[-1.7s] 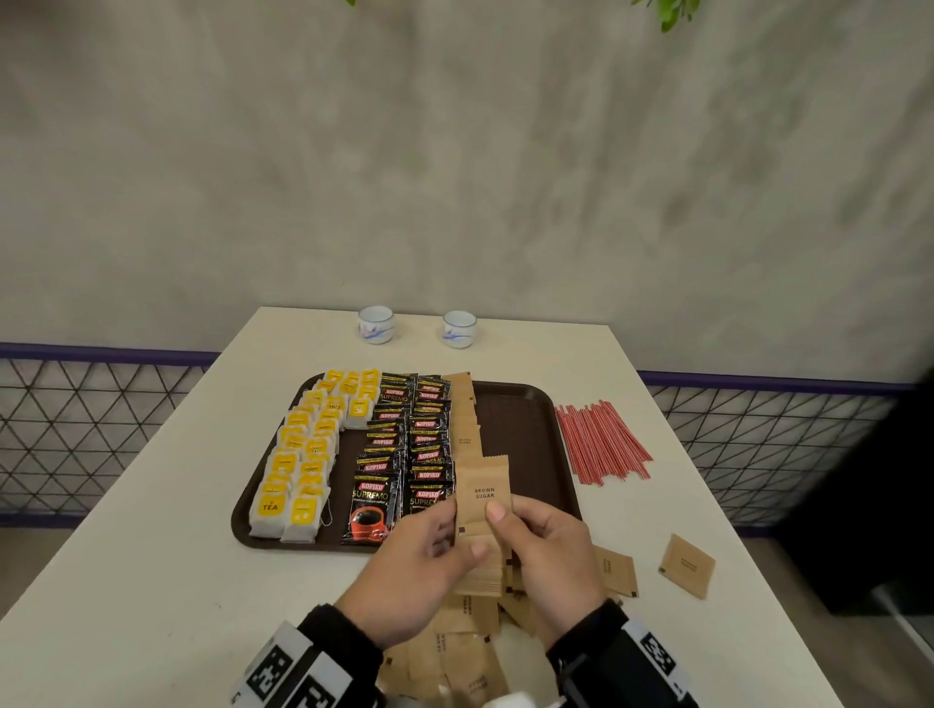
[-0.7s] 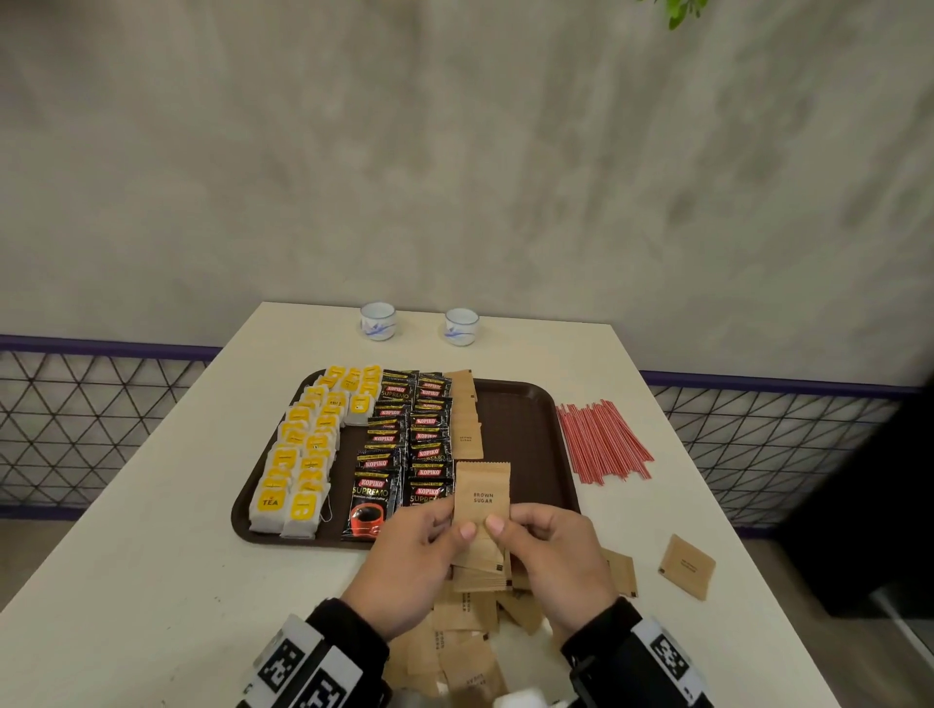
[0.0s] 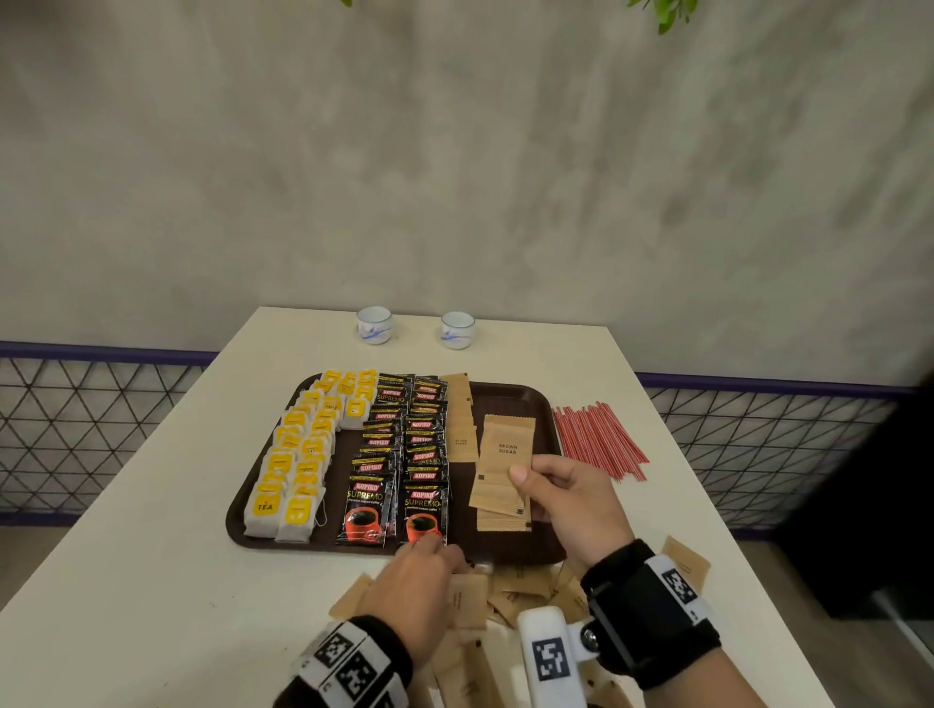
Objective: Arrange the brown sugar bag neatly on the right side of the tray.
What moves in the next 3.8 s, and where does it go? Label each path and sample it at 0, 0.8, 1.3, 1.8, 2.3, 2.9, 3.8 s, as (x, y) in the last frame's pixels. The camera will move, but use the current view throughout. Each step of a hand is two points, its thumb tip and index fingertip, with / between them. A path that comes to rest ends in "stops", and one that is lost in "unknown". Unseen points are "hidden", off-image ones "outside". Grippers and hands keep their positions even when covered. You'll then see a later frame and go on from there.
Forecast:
stack of brown sugar packets: (504, 472) (502, 490) (495, 496) (484, 518) (479, 513) (473, 511) (486, 475)
left hand: (456, 599)/(470, 563) (481, 530)/(486, 512) (486, 531)/(481, 510) (473, 533)/(450, 460) (457, 503)/(485, 477) (460, 503)/(469, 484) (441, 453)/(425, 430)
right hand: (515, 470)/(504, 467) (513, 478)/(503, 469) (507, 493)/(498, 480) (488, 517)/(481, 498) (484, 505)/(480, 489) (483, 507)/(478, 487) (501, 470)/(495, 468)

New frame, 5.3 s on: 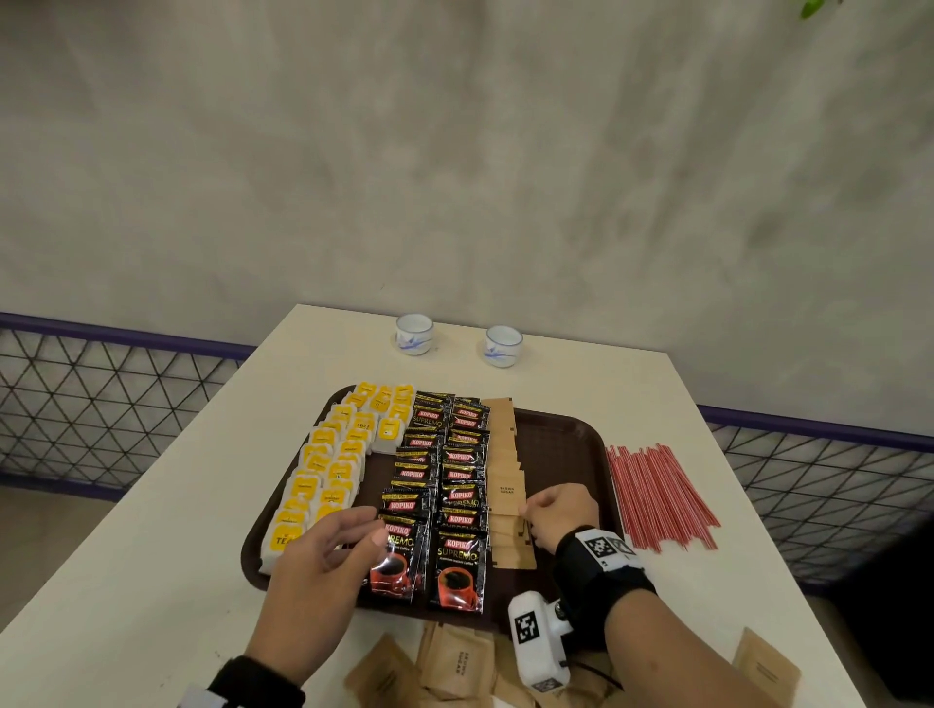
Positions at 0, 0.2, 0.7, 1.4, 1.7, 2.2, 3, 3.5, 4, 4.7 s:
stack of brown sugar packets: (508, 517) (507, 518) (505, 518) (507, 521) (504, 522) (504, 523) (506, 522) (507, 523) (518, 534) (518, 534)
left hand: (383, 533)/(380, 511) (383, 534)/(383, 515) (386, 535)/(385, 519) (392, 540)/(393, 524) (389, 542)/(390, 526) (392, 545)/(394, 530) (497, 628)/(516, 590) (473, 631)/(495, 594) outside/(378, 614) outside/(433, 658)
right hand: (526, 502)/(519, 508) (523, 507)/(522, 504) (516, 498)/(519, 507) (508, 528)/(524, 518) (510, 525)/(525, 520) (505, 530)/(527, 517) (505, 559)/(527, 520) (521, 534)/(546, 497) outside/(602, 681) outside

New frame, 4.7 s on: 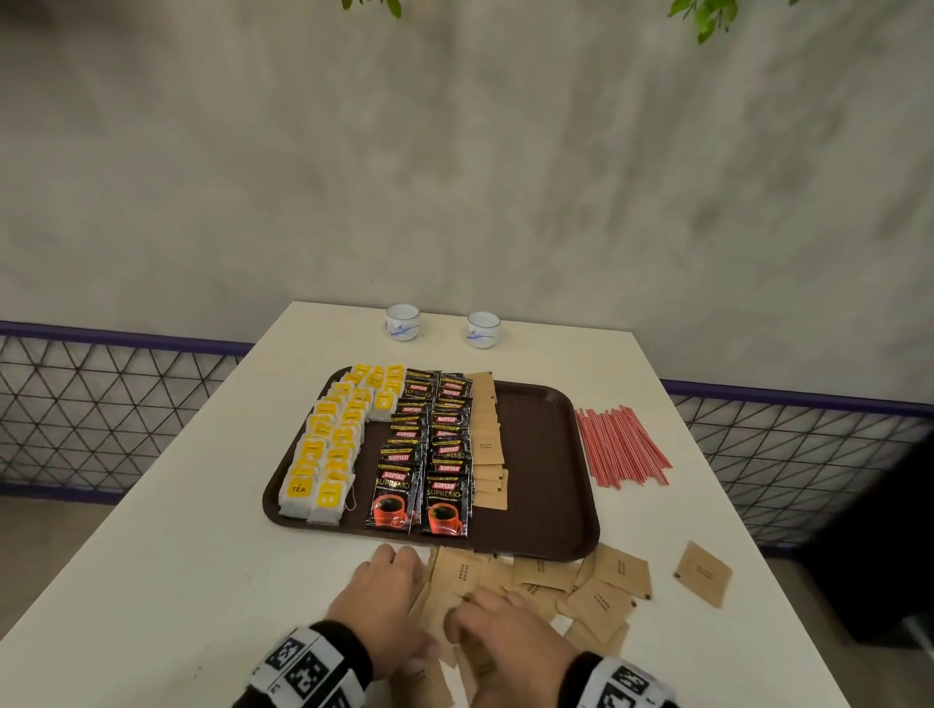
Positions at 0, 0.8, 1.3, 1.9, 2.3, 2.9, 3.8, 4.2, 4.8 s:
stack of brown sugar packets: (470, 642) (487, 628) (462, 555) (488, 510) (503, 499) (508, 529) (506, 520) (505, 516) (507, 497)
left hand: (446, 647)/(430, 569) (393, 597)/(403, 598) (438, 530)/(446, 545) (487, 480)/(485, 461) (517, 476)/(509, 446) (522, 483)/(517, 468) (494, 517)/(486, 479) (489, 511)/(489, 478) (457, 448)/(450, 436)
right hand: (465, 686)/(444, 627) (488, 633)/(477, 611) (475, 545)/(480, 491) (503, 507)/(503, 457) (504, 495)/(514, 418) (505, 537)/(510, 454) (512, 517)/(503, 501) (516, 518)/(507, 488) (516, 497)/(514, 481)

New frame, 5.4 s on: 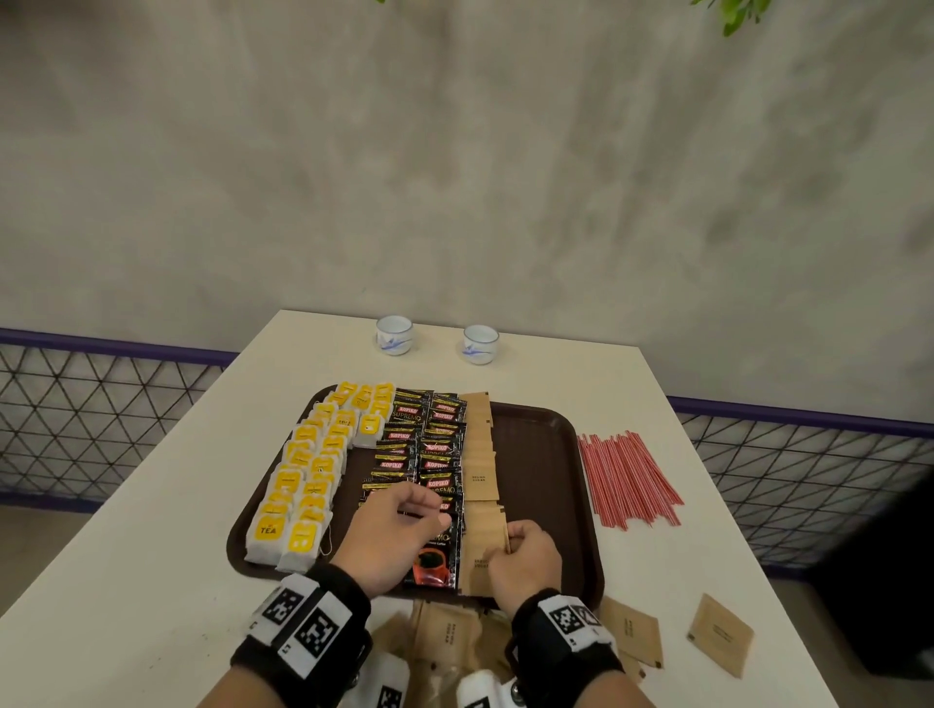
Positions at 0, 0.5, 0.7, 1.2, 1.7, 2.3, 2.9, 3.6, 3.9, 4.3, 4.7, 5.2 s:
stack of brown sugar packets: (482, 550) (480, 551) (480, 550) (482, 552) (482, 551) (482, 551) (485, 552) (483, 571) stops
stack of brown sugar packets: hidden hidden hidden hidden hidden hidden hidden (469, 703) (469, 703) outside outside (515, 589)
small bunch of brown sugar packets: hidden hidden hidden hidden hidden hidden hidden (396, 674) (396, 674) (402, 678) (400, 671) (371, 675)
left hand: (447, 511)/(441, 501) (445, 515)/(441, 507) (443, 515)/(440, 505) (506, 618)/(498, 561) (502, 622)/(495, 564) (499, 628)/(495, 569) (508, 636)/(497, 560) (393, 631)/(405, 542) outside/(407, 604) (428, 701)/(404, 606) (400, 699)/(398, 647) (385, 670)/(386, 665)
right hand: (494, 548)/(497, 534) (492, 555)/(506, 534) (493, 555)/(510, 530) (511, 543)/(504, 508) (504, 528)/(490, 536) (510, 519)/(490, 521) (513, 515)/(495, 517) (568, 512)/(567, 507) (562, 600)/(559, 579) outside/(428, 692) outside/(459, 696) (503, 613)/(487, 599)

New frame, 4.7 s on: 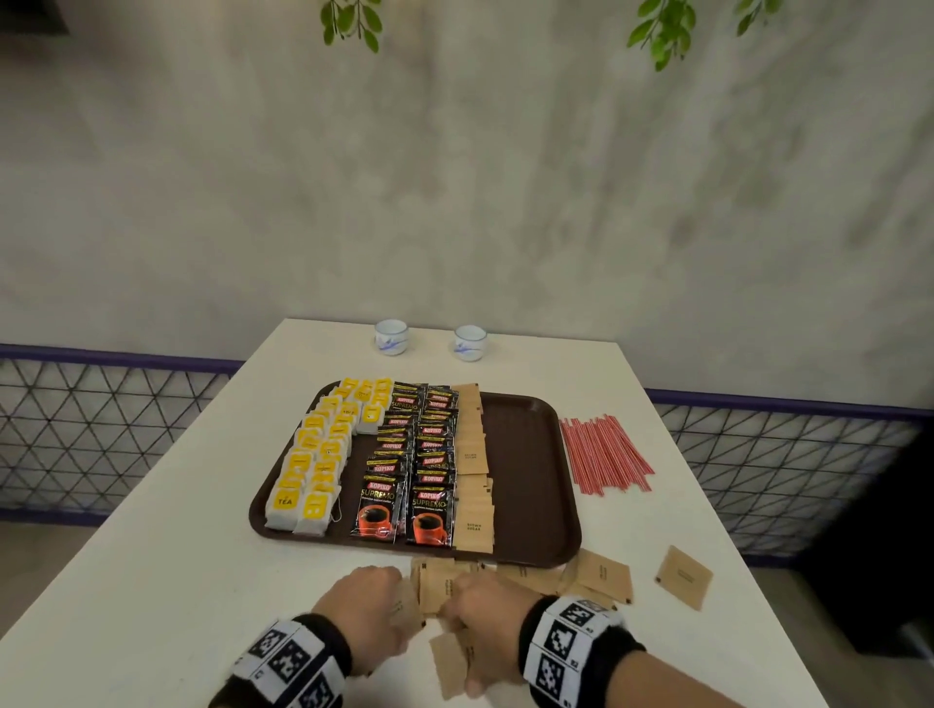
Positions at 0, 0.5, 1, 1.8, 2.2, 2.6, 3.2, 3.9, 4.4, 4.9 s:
stack of brown sugar packets: (455, 660) (500, 530) (519, 535) (490, 505) (488, 524) (505, 493) (478, 485) (481, 476) (515, 467) (512, 476)
small bunch of brown sugar packets: (404, 606) (380, 598) (402, 571) (438, 486) (454, 517) (461, 519) hidden hidden hidden hidden
left hand: (404, 632)/(402, 592) (391, 601)/(392, 597) (421, 574)/(424, 566) (453, 489)/(453, 474) (474, 525)/(475, 510) (470, 516)/(461, 497) (488, 506)/(465, 474) (483, 463)/(480, 458) (470, 549)/(450, 527) (452, 587)/(427, 529)
right hand: (469, 679)/(455, 627) (489, 546)/(475, 534) (498, 548)/(494, 521) (497, 504)/(487, 481) (486, 538)/(483, 487) (498, 510)/(509, 462) (478, 482)/(467, 454) (492, 460)/(477, 443) (523, 471)/(514, 441) (521, 479)/(512, 448)

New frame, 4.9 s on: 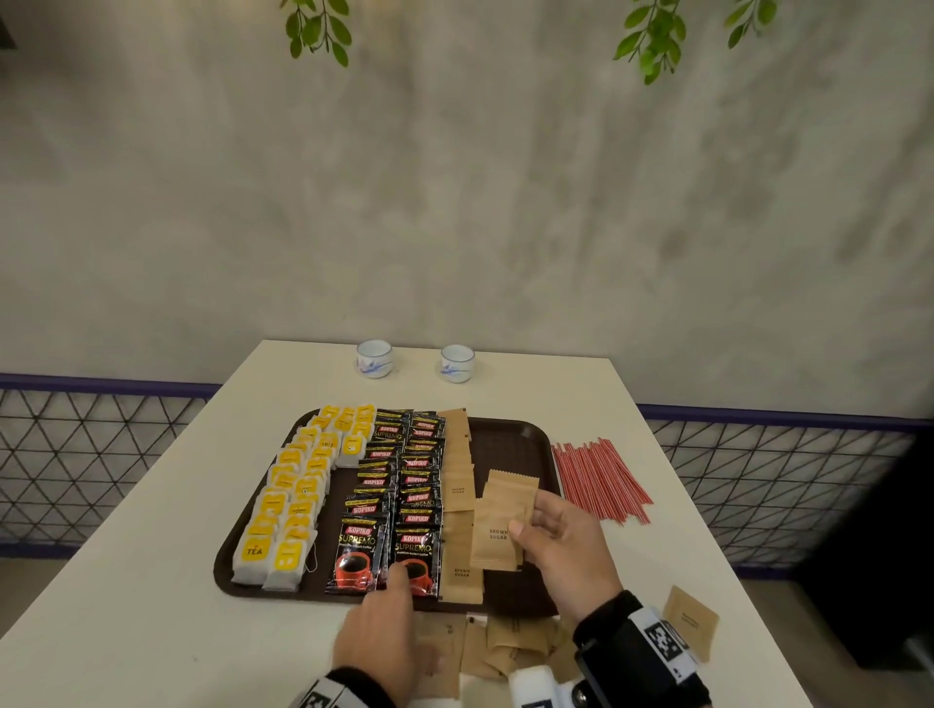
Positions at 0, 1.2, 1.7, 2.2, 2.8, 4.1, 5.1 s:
stack of brown sugar packets: (502, 521) (507, 528) (493, 517) (484, 515) (508, 511) (488, 451) (505, 462)
few brown sugar packets: (435, 652) (418, 580) (461, 556) (467, 552) hidden hidden hidden
left hand: (438, 648)/(410, 582) (422, 581)/(424, 556) (457, 545)/(464, 510) (458, 538)/(465, 504) (457, 583)/(463, 553) (479, 455)/(485, 426) (492, 474)/(480, 454)
right hand: (512, 526)/(501, 493) (518, 533)/(512, 497) (503, 520)/(493, 486) (496, 525)/(492, 492) (521, 516)/(518, 489) (496, 455)/(487, 429) (519, 462)/(512, 448)

